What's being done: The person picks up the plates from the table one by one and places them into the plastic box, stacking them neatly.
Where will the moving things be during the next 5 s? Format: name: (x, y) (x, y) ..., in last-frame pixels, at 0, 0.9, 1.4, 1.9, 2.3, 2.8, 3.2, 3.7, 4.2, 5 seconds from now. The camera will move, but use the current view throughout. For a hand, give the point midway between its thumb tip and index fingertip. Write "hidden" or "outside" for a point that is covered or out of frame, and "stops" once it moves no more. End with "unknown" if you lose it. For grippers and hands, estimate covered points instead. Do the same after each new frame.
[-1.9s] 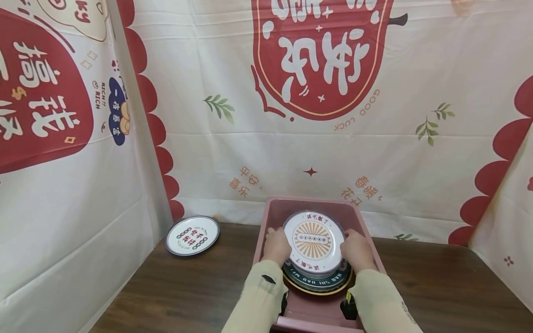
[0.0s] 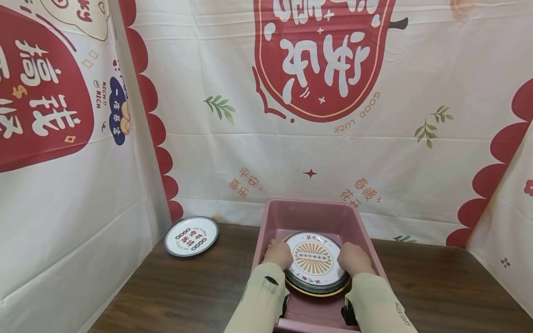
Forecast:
white plate with red characters and blue rim: (192, 237) (192, 237) (191, 236) (193, 236) (194, 231) (219, 201) (258, 199) (303, 230) (324, 246) (326, 212)
right hand: (353, 258) (436, 244) (457, 279) (460, 278) (459, 277) (444, 270) (425, 266) (392, 253) (369, 234) (371, 205)

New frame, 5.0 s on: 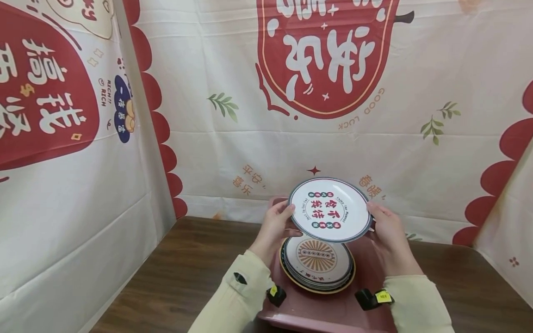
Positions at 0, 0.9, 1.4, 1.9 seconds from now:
white plate with red characters and blue rim: (330, 210) (317, 233) (318, 249) (318, 254)
left hand: (304, 203) (295, 221) (296, 237) (296, 245)
right hand: (376, 203) (360, 227) (357, 251) unknown

